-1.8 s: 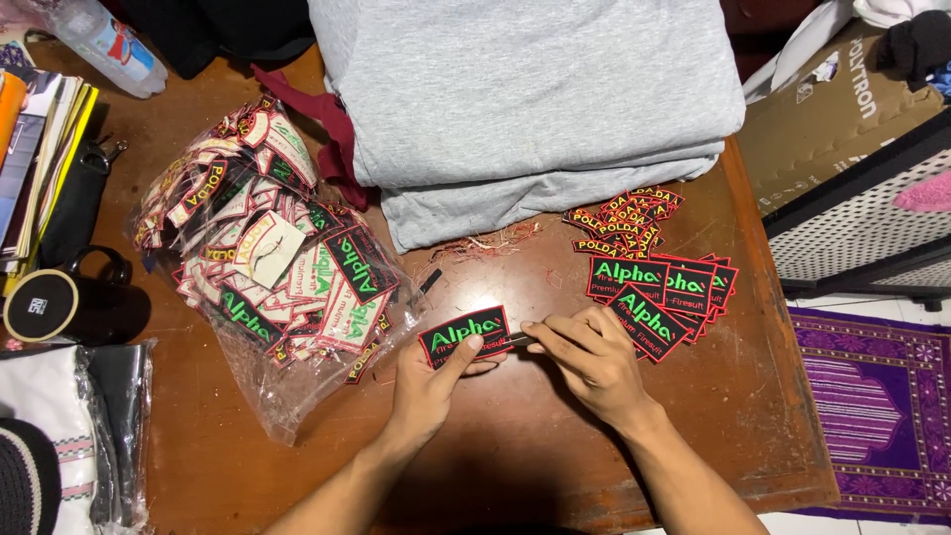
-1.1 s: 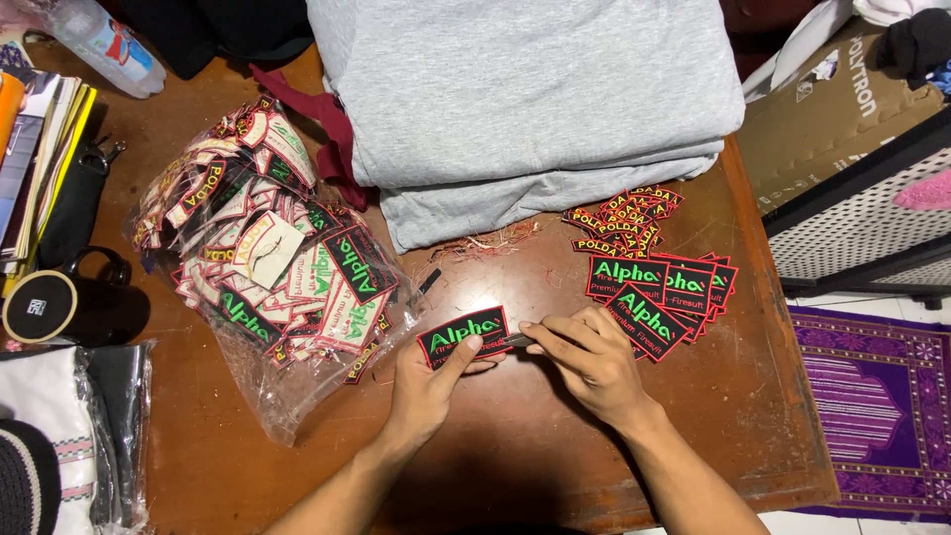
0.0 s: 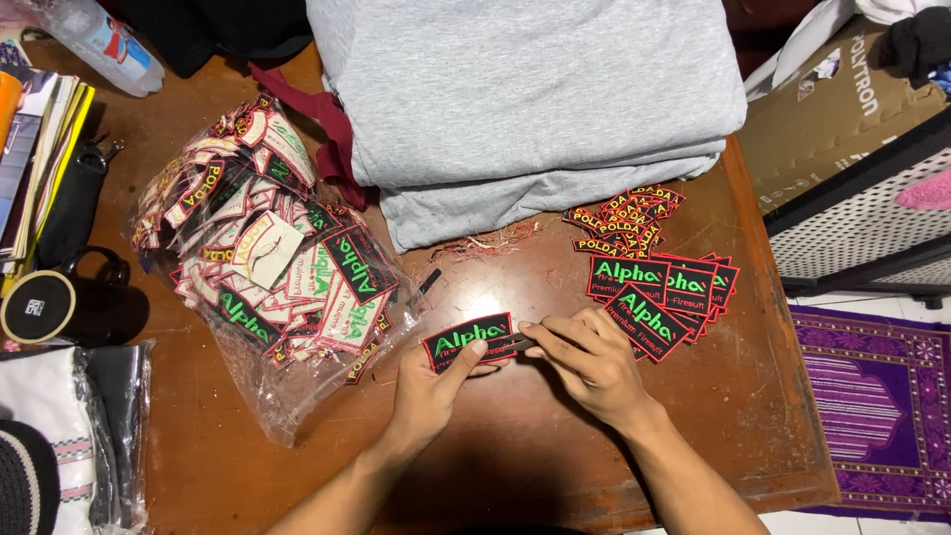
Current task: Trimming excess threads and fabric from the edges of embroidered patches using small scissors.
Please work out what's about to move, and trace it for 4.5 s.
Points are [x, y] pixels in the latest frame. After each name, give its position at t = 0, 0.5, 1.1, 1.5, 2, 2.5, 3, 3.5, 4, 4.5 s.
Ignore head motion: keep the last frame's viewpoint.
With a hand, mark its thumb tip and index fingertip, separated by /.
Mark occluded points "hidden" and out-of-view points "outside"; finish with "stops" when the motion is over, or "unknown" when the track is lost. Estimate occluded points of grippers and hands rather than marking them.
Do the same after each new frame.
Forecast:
small yellow thread snips: [525, 343] [524, 351] [537, 330] [535, 331] [530, 342] [526, 340] [523, 364] [535, 341] [531, 350] [532, 351]
right hand: [532, 352]/[523, 327] [536, 355]/[522, 337] [540, 342]/[539, 318] [533, 345]/[534, 320] [533, 356]/[527, 331] [531, 353]/[523, 329] [533, 368]/[522, 352] [547, 346]/[535, 326] [548, 351]/[528, 340] [546, 349]/[530, 339]

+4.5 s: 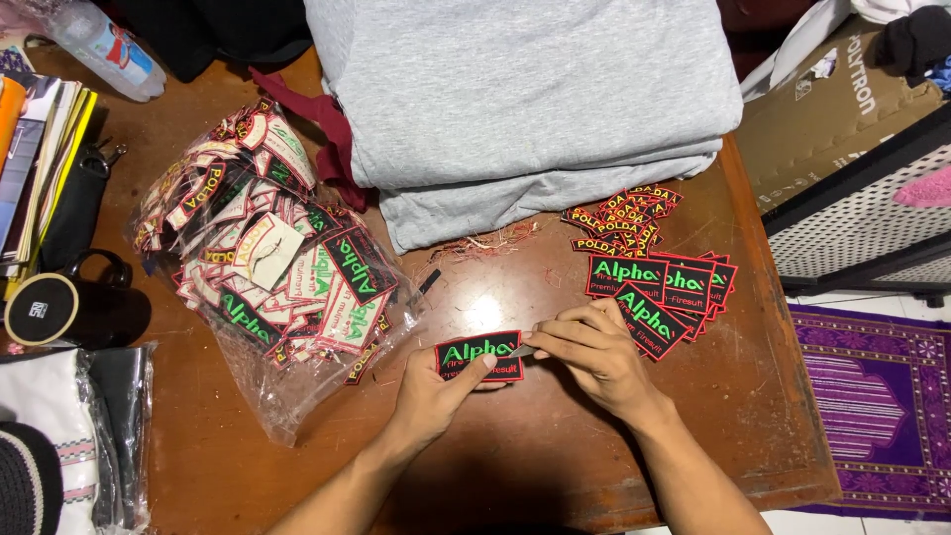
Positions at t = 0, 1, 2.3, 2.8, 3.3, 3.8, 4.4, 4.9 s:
black and red embroidered Alpha patch: [478, 358] [468, 344] [516, 395] [511, 338] [519, 341] [527, 340] stops
small yellow thread snips: [530, 349] [534, 330] [554, 352] [536, 332] [527, 334] [534, 338] [543, 342] [541, 344]
left hand: [493, 358]/[506, 349] [482, 346]/[482, 341] [506, 369]/[504, 380] [489, 350]/[483, 349] [489, 352]/[495, 355] [493, 356]/[508, 343] stops
right hand: [545, 348]/[528, 338] [541, 336]/[534, 319] [528, 361]/[526, 357] [526, 358]/[528, 310] [533, 347]/[522, 321] [543, 348]/[524, 323] [547, 352]/[523, 328] [547, 354]/[523, 332]

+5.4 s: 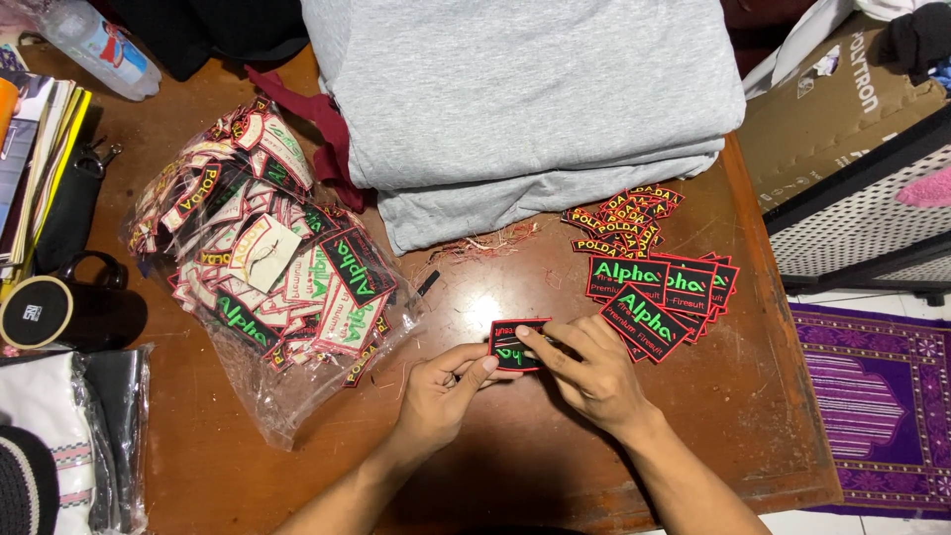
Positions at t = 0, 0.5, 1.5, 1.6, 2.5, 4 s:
black and red embroidered Alpha patch: [529, 345] [529, 346] [531, 348] [531, 348] [524, 345] [523, 377]
right hand: [546, 354]/[524, 332] [544, 357]/[522, 335] [543, 357]/[520, 337] [543, 358]/[520, 338] [551, 349]/[529, 329] [525, 356]/[534, 368]

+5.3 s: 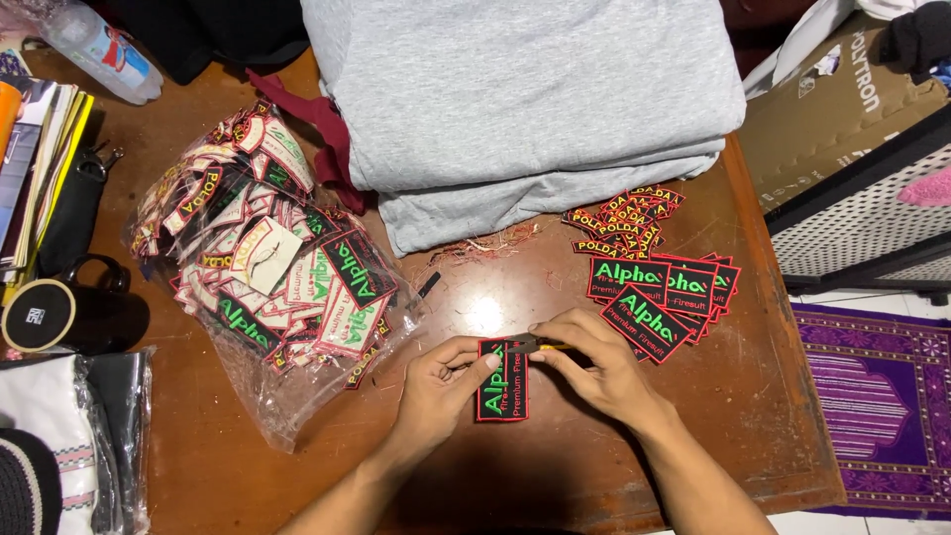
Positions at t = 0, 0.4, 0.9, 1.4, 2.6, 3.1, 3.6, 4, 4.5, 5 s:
black and red embroidered Alpha patch: [502, 380] [503, 379] [503, 380] [503, 384] [501, 381] [499, 386] [497, 387] [497, 389] [496, 403] [526, 338]
small yellow thread snips: [538, 345] [536, 345] [537, 345] [536, 347] [534, 348] [533, 351] [533, 351] [534, 352] [546, 358] [589, 318]
right hand: [538, 358]/[534, 332] [537, 356]/[535, 335] [537, 355]/[534, 336] [535, 359]/[532, 340] [532, 361]/[529, 337] [533, 362]/[529, 341] [533, 364]/[526, 341] [533, 364]/[525, 343] [519, 367]/[529, 372] [563, 320]/[565, 326]

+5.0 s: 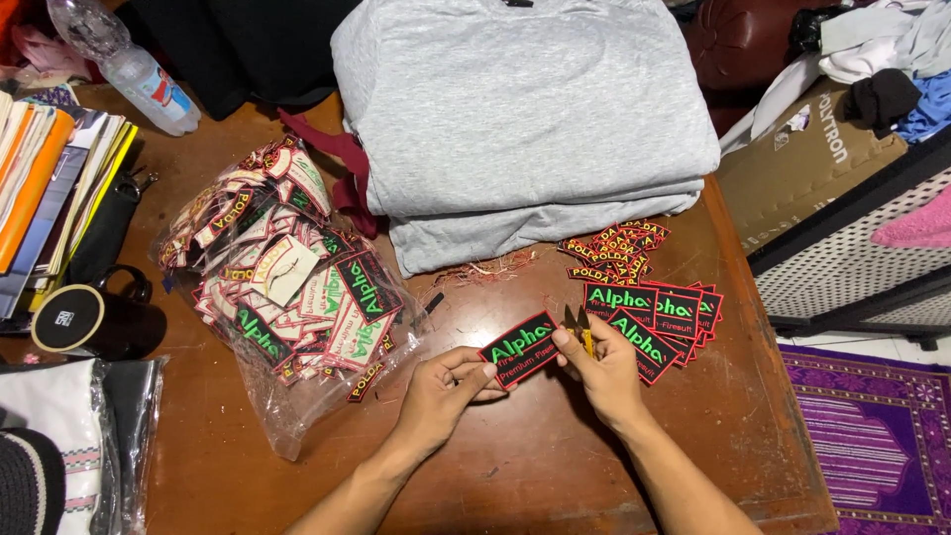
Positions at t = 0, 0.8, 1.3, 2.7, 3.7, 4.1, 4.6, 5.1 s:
black and red embroidered Alpha patch: [523, 351] [512, 349] [516, 345] [498, 348] [510, 338] [504, 347] [505, 354] [515, 362]
small yellow thread snips: [582, 333] [574, 340] [578, 338] [564, 354] [574, 342] [568, 351] [572, 343] [585, 340]
left hand: [493, 369]/[499, 367] [493, 367]/[498, 361] [479, 372]/[503, 352] [498, 367]/[504, 374] [451, 342]/[469, 327] [471, 349]/[474, 358] [481, 355]/[489, 366] [490, 364]/[496, 372]
right hand: [558, 334]/[560, 341] [547, 342]/[552, 345] [550, 340]/[552, 337] [532, 356]/[533, 354] [546, 345]/[546, 340] [541, 354]/[543, 354] [541, 353]/[544, 327] [554, 337]/[563, 374]

